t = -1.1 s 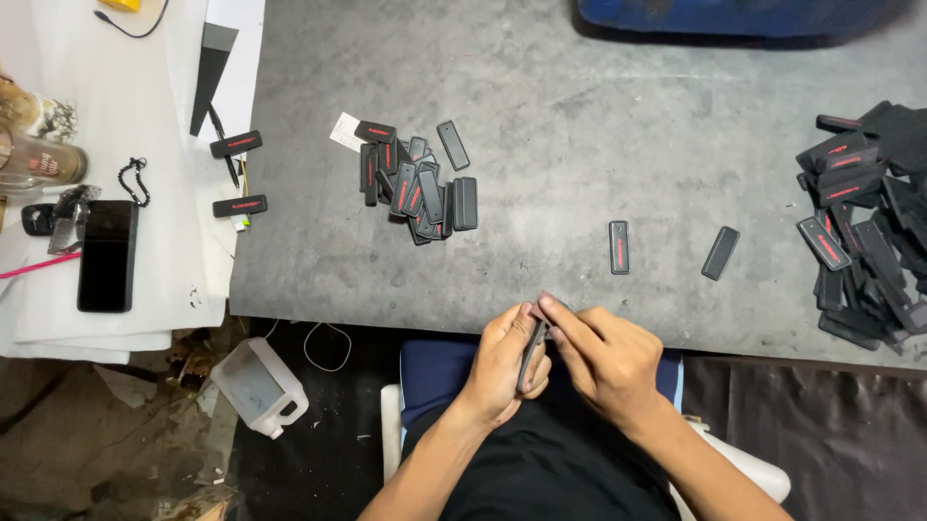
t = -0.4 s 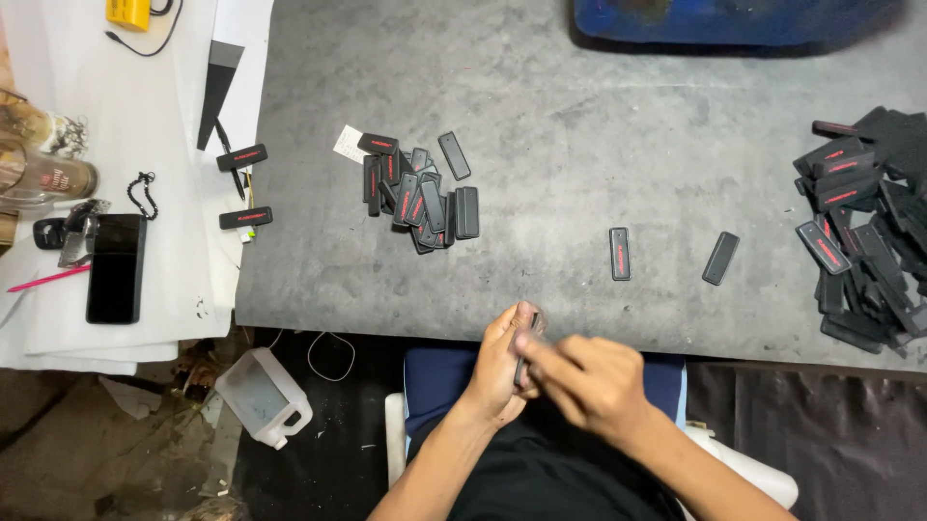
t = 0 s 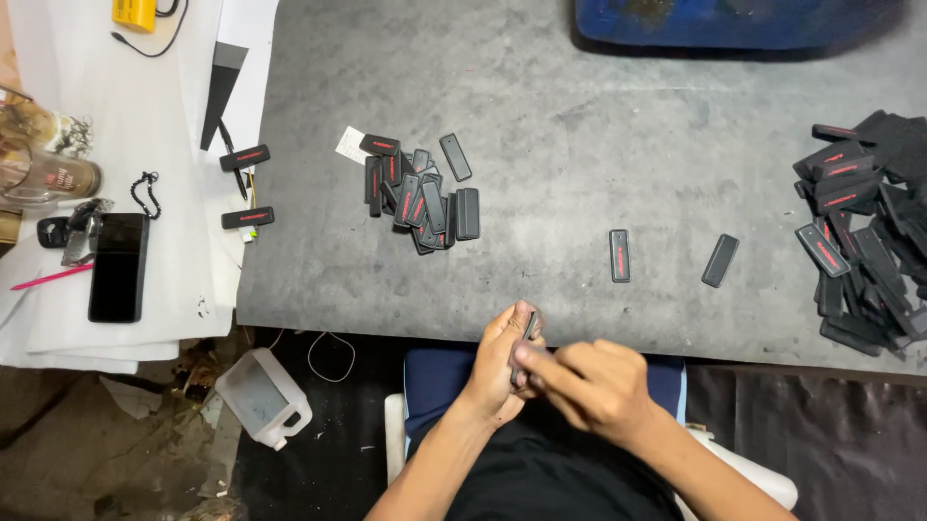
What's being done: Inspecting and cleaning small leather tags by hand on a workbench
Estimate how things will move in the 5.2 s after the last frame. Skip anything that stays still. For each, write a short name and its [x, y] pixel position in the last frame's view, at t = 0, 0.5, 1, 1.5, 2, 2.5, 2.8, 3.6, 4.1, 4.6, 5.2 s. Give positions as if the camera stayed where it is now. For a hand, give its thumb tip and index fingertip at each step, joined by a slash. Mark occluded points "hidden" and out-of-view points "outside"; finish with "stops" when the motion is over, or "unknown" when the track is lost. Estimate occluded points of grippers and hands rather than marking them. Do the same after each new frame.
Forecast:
black leather tag: [523, 344] [523, 345] [525, 355] [519, 344] [520, 357] [509, 329] [514, 332] [529, 335] [525, 331] [529, 345] [522, 331]
small brownish sandpaper piece: [521, 355] [520, 348] [537, 317] [517, 369] [532, 309] [575, 304] [575, 321] [552, 336] [549, 336] stops
left hand: [525, 300]/[532, 333] [524, 299]/[535, 331] [525, 302]/[535, 330] [515, 300]/[528, 334] [515, 302]/[531, 342] [524, 326]/[524, 318] [535, 329]/[550, 302] [533, 334]/[540, 343] [523, 328]/[530, 337] [545, 344]/[537, 369] [520, 326]/[533, 337]
right hand: [544, 373]/[523, 351] [539, 370]/[520, 345] [558, 327]/[542, 305] [527, 392]/[510, 370] [549, 321]/[535, 300] [589, 314]/[568, 293] [591, 340]/[578, 311] [569, 355]/[556, 326] stops

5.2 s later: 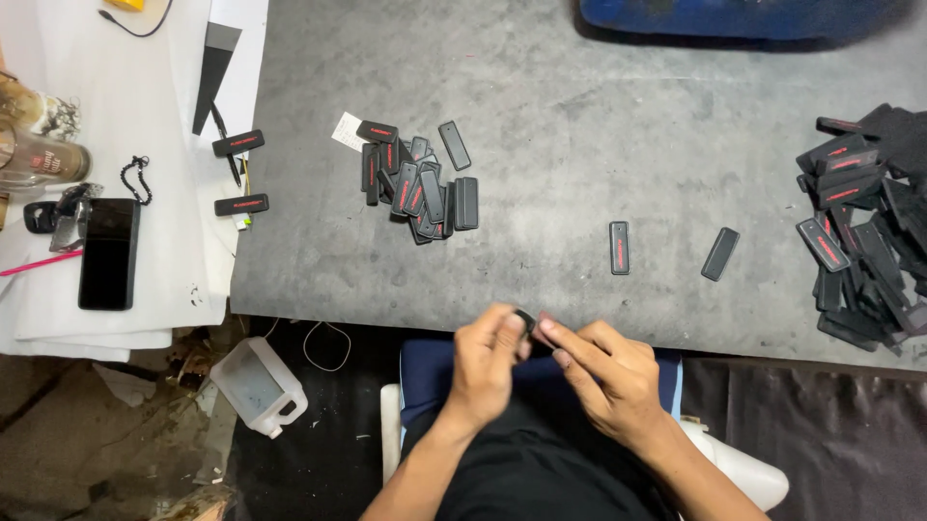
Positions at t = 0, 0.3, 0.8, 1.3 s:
black leather tag: [520, 324] [492, 328] [517, 341] [531, 344]
small brownish sandpaper piece: [543, 333] [550, 328] [526, 320] [545, 316]
left hand: [518, 319]/[531, 331] [487, 311]/[503, 333] [515, 329]/[531, 342] [541, 346]/[545, 352]
right hand: [561, 351]/[550, 323] [565, 349]/[552, 321] [543, 338]/[533, 313] [562, 334]/[546, 309]

